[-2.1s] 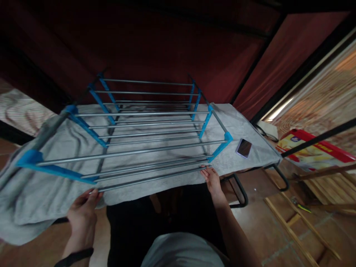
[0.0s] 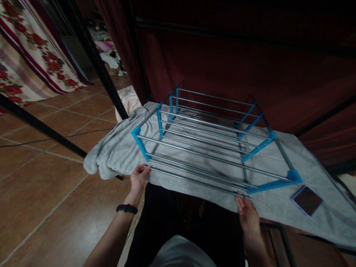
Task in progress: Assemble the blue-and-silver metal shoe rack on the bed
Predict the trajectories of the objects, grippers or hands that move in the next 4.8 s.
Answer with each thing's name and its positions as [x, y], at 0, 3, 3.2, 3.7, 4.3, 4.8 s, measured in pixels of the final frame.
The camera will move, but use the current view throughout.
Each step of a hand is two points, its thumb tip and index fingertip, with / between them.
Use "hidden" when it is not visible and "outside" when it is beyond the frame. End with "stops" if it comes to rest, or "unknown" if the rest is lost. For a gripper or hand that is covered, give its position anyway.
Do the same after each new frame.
silver metal rod: [194, 181] hidden [211, 191] [205, 187] [194, 182] [187, 181]
right hand: [245, 198]/[246, 201] [209, 201]/[204, 201] [225, 200]/[223, 199] [238, 193]/[238, 195] [241, 197]/[243, 197] [240, 198]/[240, 197]

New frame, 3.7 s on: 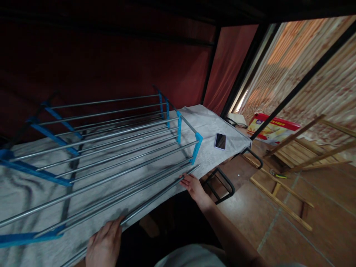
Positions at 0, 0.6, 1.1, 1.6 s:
silver metal rod: [156, 197] [144, 202] [138, 207] [138, 202]
left hand: [119, 229]/[124, 218] [80, 247]/[86, 237] [62, 258]/[59, 250] [49, 254]/[50, 254]

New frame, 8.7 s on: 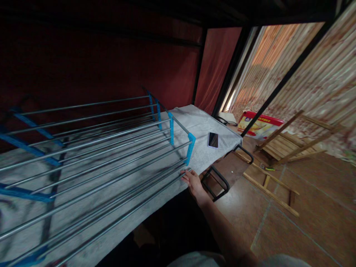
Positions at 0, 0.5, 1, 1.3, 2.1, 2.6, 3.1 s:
silver metal rod: [139, 205] [141, 206] [138, 211] [142, 208] [138, 215] stops

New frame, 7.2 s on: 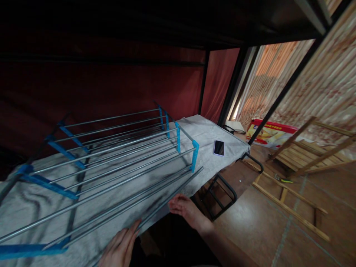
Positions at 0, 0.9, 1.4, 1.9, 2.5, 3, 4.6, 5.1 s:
silver metal rod: [162, 205] [150, 209] [145, 210] [141, 212] [144, 213] [145, 213] [141, 209] [142, 208]
right hand: [175, 203]/[174, 201] [189, 178]/[190, 178] [189, 177]/[190, 179] [190, 179]/[192, 179] [192, 182]/[194, 182] [192, 181]/[194, 182] [189, 177]/[192, 180] [189, 176]/[192, 181]

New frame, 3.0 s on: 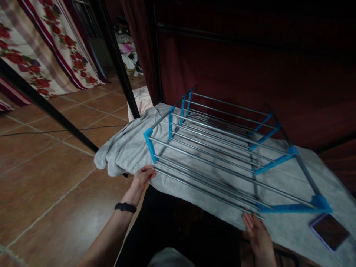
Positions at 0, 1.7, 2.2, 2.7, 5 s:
silver metal rod: [197, 190] [198, 185] [199, 185] [197, 187] [205, 195]
right hand: [253, 216]/[253, 218] [258, 210]/[256, 216] [259, 211]/[255, 216] [254, 212]/[255, 217] [267, 229]/[272, 230]

